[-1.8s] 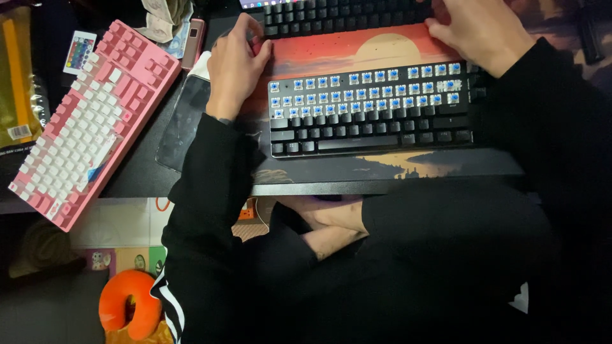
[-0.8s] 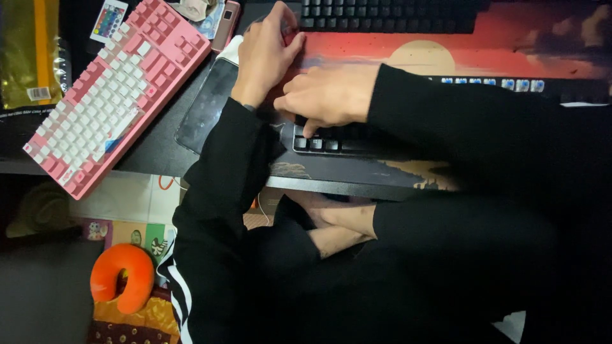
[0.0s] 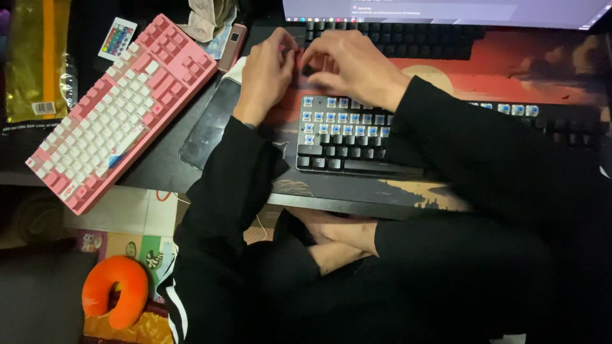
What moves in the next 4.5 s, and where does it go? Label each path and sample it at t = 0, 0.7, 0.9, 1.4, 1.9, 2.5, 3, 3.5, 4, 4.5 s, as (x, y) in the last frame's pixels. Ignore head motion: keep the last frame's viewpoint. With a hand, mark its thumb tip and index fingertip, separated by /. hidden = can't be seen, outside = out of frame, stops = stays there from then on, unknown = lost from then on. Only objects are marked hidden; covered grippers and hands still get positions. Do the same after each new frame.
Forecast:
black keycap: (325, 139) (325, 139) (325, 139) (325, 139) (325, 139) (325, 139) (326, 142) (316, 114) (333, 61) (327, 61)
left hand: (291, 54)/(292, 49) (294, 64)/(295, 57) stops
right hand: (313, 82)/(311, 64) (315, 68)/(313, 54) (316, 67)/(316, 51) (318, 67)/(319, 53) (317, 66)/(318, 56) (332, 100)/(333, 92) (336, 149)/(321, 135) (325, 118)/(316, 112) (340, 67)/(337, 55) (336, 65)/(331, 51)

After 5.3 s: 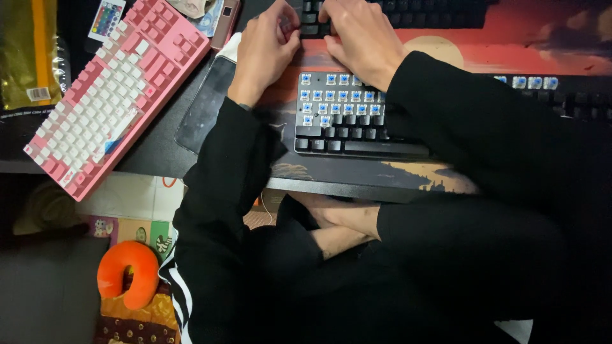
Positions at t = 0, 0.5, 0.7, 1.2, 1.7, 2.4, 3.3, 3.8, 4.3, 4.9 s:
black keycap: (338, 119) (338, 119) (337, 118) (338, 121) (346, 26) (337, 33) stops
right hand: (332, 35)/(328, 19) (344, 121)/(335, 106) (348, 128)/(334, 112) (349, 130)/(342, 116) (351, 33)/(349, 12) (345, 36)/(339, 22) (382, 27)/(387, 20) (348, 35)/(362, 36) (348, 34)/(362, 33) (354, 41)/(354, 33)

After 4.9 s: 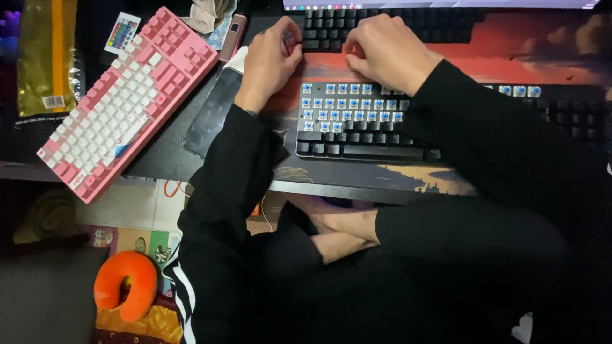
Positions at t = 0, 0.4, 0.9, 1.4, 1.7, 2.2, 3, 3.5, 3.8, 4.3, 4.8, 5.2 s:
black keycap: (349, 126) (349, 126) (349, 126) (349, 126) (349, 126) (349, 128) (358, 60) (354, 64) (349, 50) (347, 50) stops
right hand: (354, 57)/(354, 49) (348, 49)/(355, 45) (349, 79)/(349, 70) (345, 129)/(345, 115) (358, 133)/(345, 113) (364, 139)/(353, 125) (367, 61)/(366, 52) (360, 64)/(361, 56) (354, 52)/(356, 43) (351, 53)/(352, 42) (362, 121)/(358, 105) (368, 143)/(363, 125)

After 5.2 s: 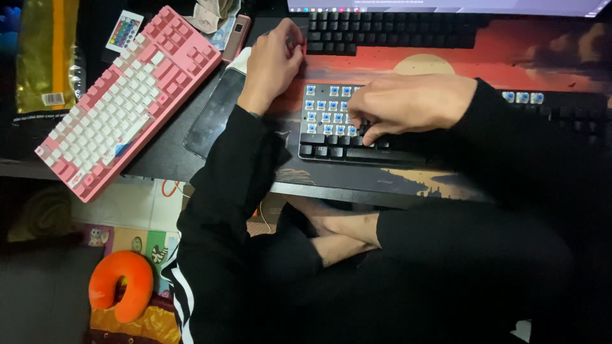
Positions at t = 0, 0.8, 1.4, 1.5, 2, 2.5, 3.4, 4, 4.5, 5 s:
black keycap: (364, 129) (367, 63) (365, 55) (365, 53) (363, 50) stops
black keycap: (379, 132) (379, 132) (379, 132) (379, 132) (379, 132) (374, 129) (369, 98) (383, 48) (375, 49) (375, 48)
right hand: (371, 144)/(367, 126) (371, 64)/(362, 56) (370, 57)/(368, 50) (370, 56)/(368, 48) (370, 53)/(367, 44) (376, 133)/(370, 116) (375, 108)/(369, 97) (385, 54)/(384, 42) stops

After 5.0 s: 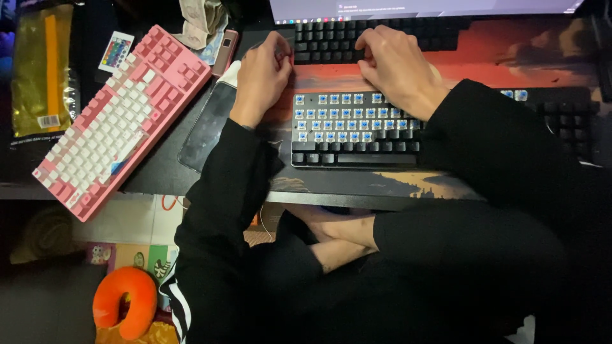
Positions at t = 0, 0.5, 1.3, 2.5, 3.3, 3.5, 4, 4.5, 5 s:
black keycap: (379, 135) (375, 134) (367, 98) (366, 56) stops
black keycap: (392, 135) (392, 135) (392, 135) (392, 135) (393, 133) (389, 91) (381, 58) (377, 56) (376, 49)
right hand: (365, 61)/(364, 48) (370, 143)/(379, 128) (378, 106)/(368, 91) (374, 62)/(371, 47) (396, 143)/(400, 124) (394, 104)/(388, 86) (384, 64)/(385, 51) (384, 63)/(383, 48) (386, 84)/(385, 74)

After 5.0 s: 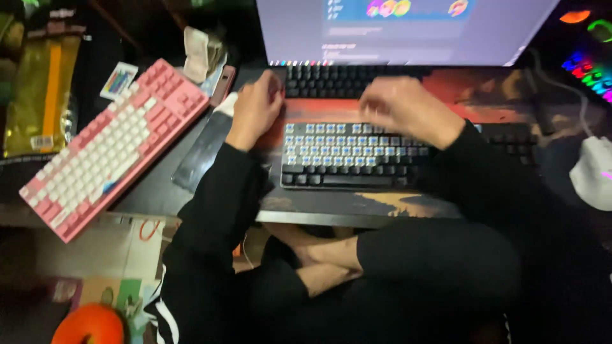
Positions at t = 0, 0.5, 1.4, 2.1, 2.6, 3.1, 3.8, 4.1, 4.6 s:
black keycap: (380, 151) (380, 158) (381, 153) (379, 97) (378, 100) (373, 100) stops
right hand: (368, 118)/(366, 110) (378, 167)/(374, 158) (382, 165)/(379, 151) (381, 106)/(379, 95) (381, 107)/(379, 95) (379, 106)/(375, 96) stops

